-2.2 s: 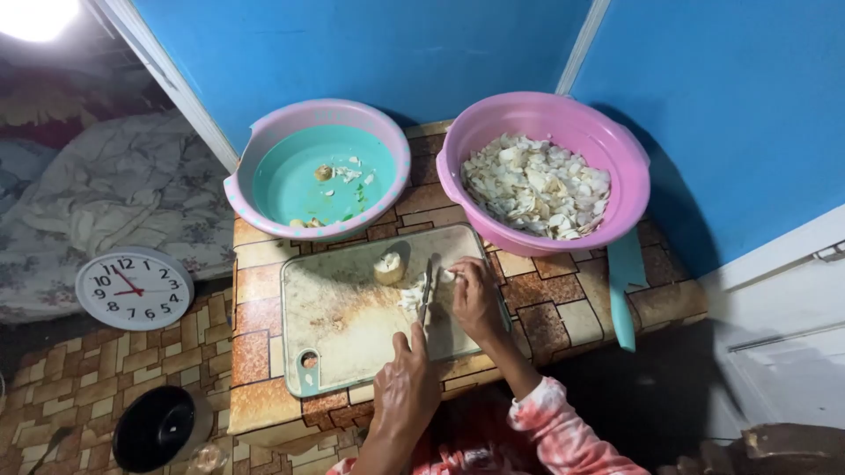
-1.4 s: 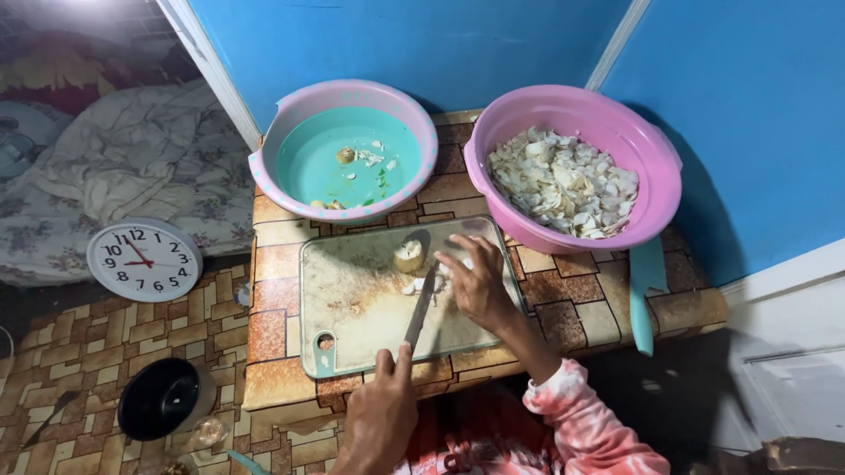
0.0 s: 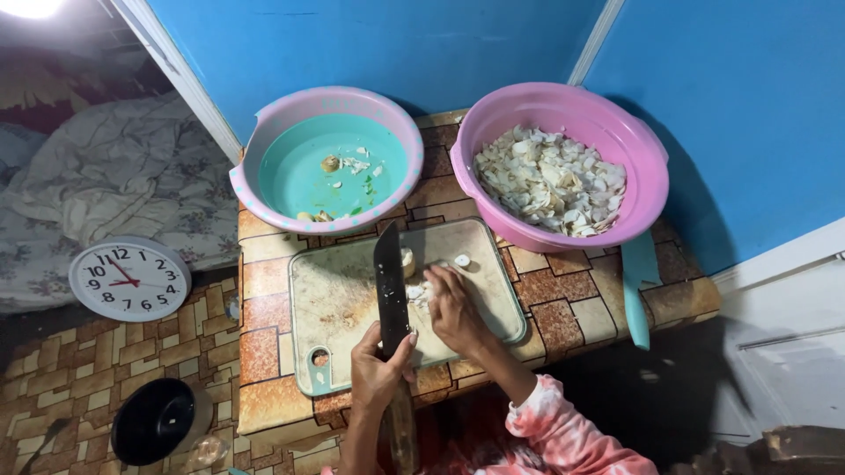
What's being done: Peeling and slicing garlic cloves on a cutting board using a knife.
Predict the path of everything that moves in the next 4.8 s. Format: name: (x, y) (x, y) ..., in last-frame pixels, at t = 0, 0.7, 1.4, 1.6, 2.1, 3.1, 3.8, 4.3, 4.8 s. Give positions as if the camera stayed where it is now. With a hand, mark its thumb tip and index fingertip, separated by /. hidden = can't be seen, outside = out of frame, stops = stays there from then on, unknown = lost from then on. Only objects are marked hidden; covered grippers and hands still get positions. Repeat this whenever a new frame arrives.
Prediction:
handful of garlic slices: (421, 290) (425, 306) (536, 195) hidden hidden hidden hidden hidden hidden
handful of garlic slices: hidden hidden (435, 293) (435, 293) (435, 293) (433, 311) (430, 315) (443, 317) (507, 237)
right hand: (432, 297)/(428, 270) (422, 310)/(416, 306) (520, 194)/(521, 179) (540, 182)/(540, 177) (457, 288)/(434, 271) (450, 304)/(429, 288) (451, 305)/(427, 303) (436, 323)/(434, 316) (494, 231)/(497, 228)

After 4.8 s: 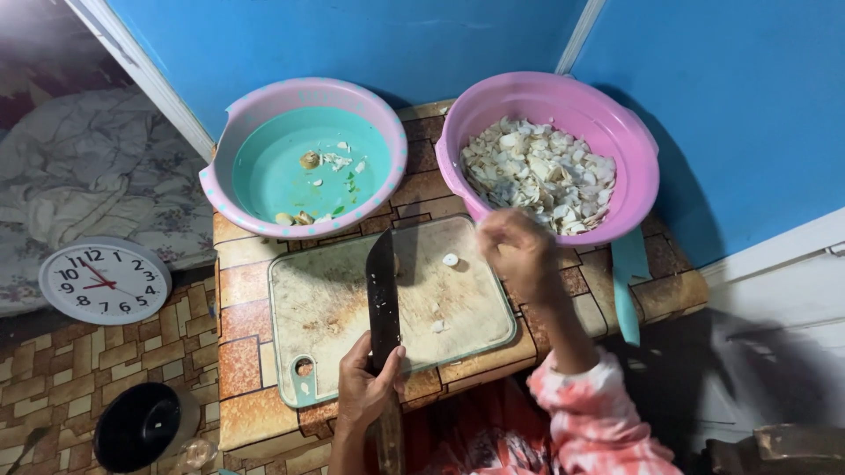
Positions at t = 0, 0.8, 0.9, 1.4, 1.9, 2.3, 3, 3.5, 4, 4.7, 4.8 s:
small peeled garlic piece: (450, 260) (450, 260) (450, 260) (450, 260) (450, 260) (450, 260) (450, 260) (450, 260) (450, 260) (447, 266) (446, 277)
right hand: (481, 233)/(484, 229) (524, 201)/(550, 171) (541, 182)/(547, 177) (433, 335)/(428, 322) (449, 329)/(445, 331) (542, 192)/(548, 170) (446, 345)/(441, 329) (448, 332)/(445, 327) (570, 184)/(570, 174) (444, 275)/(443, 261) (442, 285)/(442, 267)

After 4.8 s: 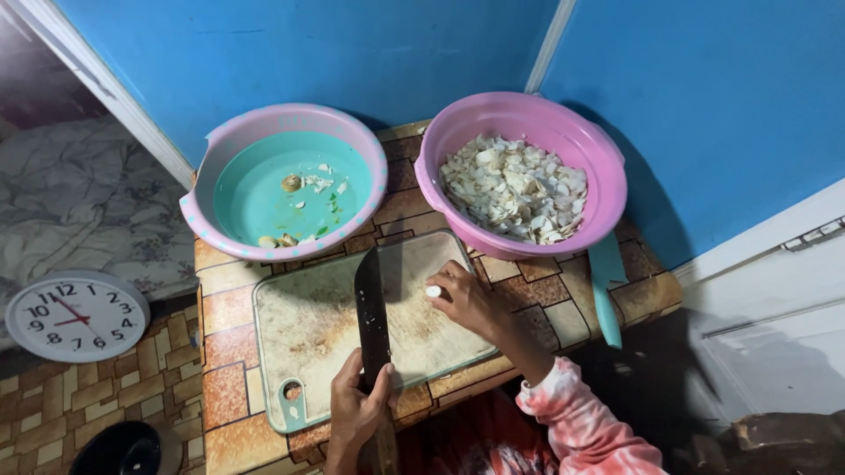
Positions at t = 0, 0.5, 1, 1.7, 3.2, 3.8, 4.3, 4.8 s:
large dark-bladed knife: (374, 332) (396, 348) (418, 344) (430, 343) (423, 343) (420, 322) (422, 337) (423, 321)
left hand: (390, 362)/(388, 372) (400, 386)/(393, 368) (410, 414)/(415, 377) (421, 417)/(419, 365) (400, 425)/(409, 365) (411, 392)/(409, 339) (411, 417)/(409, 359) (419, 393)/(415, 339)
right hand: (430, 300)/(428, 282) (431, 298)/(428, 286) (435, 299)/(435, 299) stops

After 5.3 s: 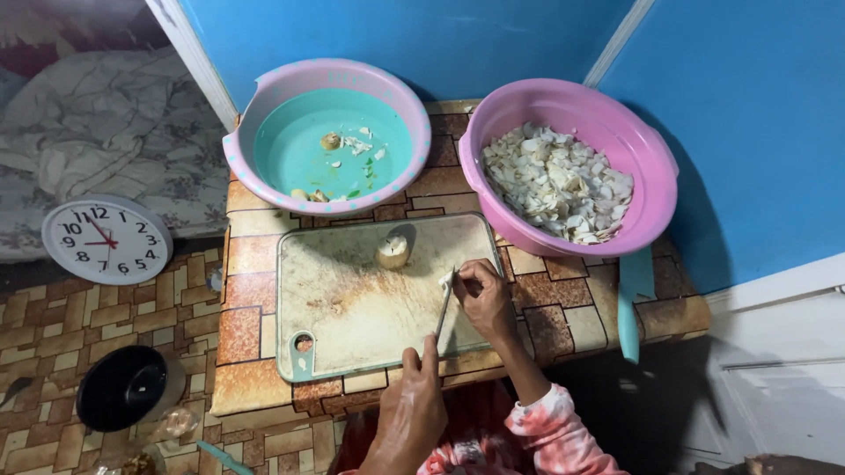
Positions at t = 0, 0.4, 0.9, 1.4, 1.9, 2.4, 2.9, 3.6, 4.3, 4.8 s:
large dark-bladed knife: (441, 317) (440, 310) (441, 302) (440, 323) (445, 307) (444, 295) (448, 318) (448, 299) (444, 299) (448, 307)
left hand: (419, 389)/(428, 334) (421, 384)/(428, 331) (431, 365)/(427, 314) (413, 395)/(425, 342) (435, 383)/(433, 327) (427, 360)/(432, 309) (425, 397)/(434, 339) (427, 371)/(436, 317) (436, 362)/(430, 309) (425, 382)/(435, 325)

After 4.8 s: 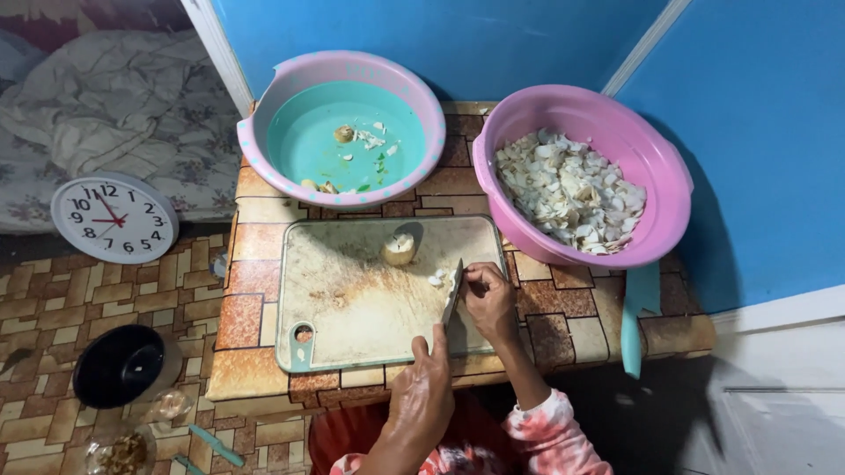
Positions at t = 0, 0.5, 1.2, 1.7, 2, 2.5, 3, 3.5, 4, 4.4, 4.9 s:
large dark-bladed knife: (449, 306) (452, 285) (445, 313) (444, 312) (447, 310) (445, 291) (443, 315) (445, 295) (445, 315) (447, 304) (447, 294)
left hand: (422, 380)/(435, 324) (435, 351)/(441, 302) (424, 389)/(432, 331) (421, 388)/(430, 332) (414, 391)/(429, 331) (424, 358)/(431, 305) (414, 391)/(425, 336) (421, 361)/(432, 307) (420, 386)/(429, 333) (419, 380)/(432, 322) (431, 359)/(436, 307)

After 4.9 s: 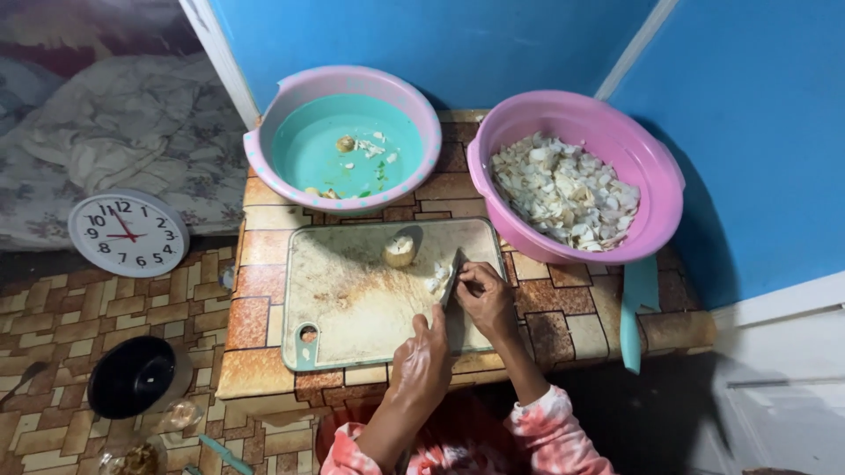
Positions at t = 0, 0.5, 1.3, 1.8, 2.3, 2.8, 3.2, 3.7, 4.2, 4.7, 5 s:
large dark-bladed knife: (446, 290) (445, 313) (449, 286) (437, 300) (437, 304) (435, 306) (427, 311) (431, 314) (444, 306) (445, 303) (448, 295)
left hand: (431, 354)/(435, 303) (423, 381)/(431, 328) (435, 359)/(435, 301) (428, 353)/(432, 314) (428, 371)/(428, 317) (426, 364)/(426, 345) (428, 345)/(417, 354) (423, 358)/(423, 353) (424, 381)/(429, 321) (424, 376)/(432, 318) (423, 362)/(436, 309)

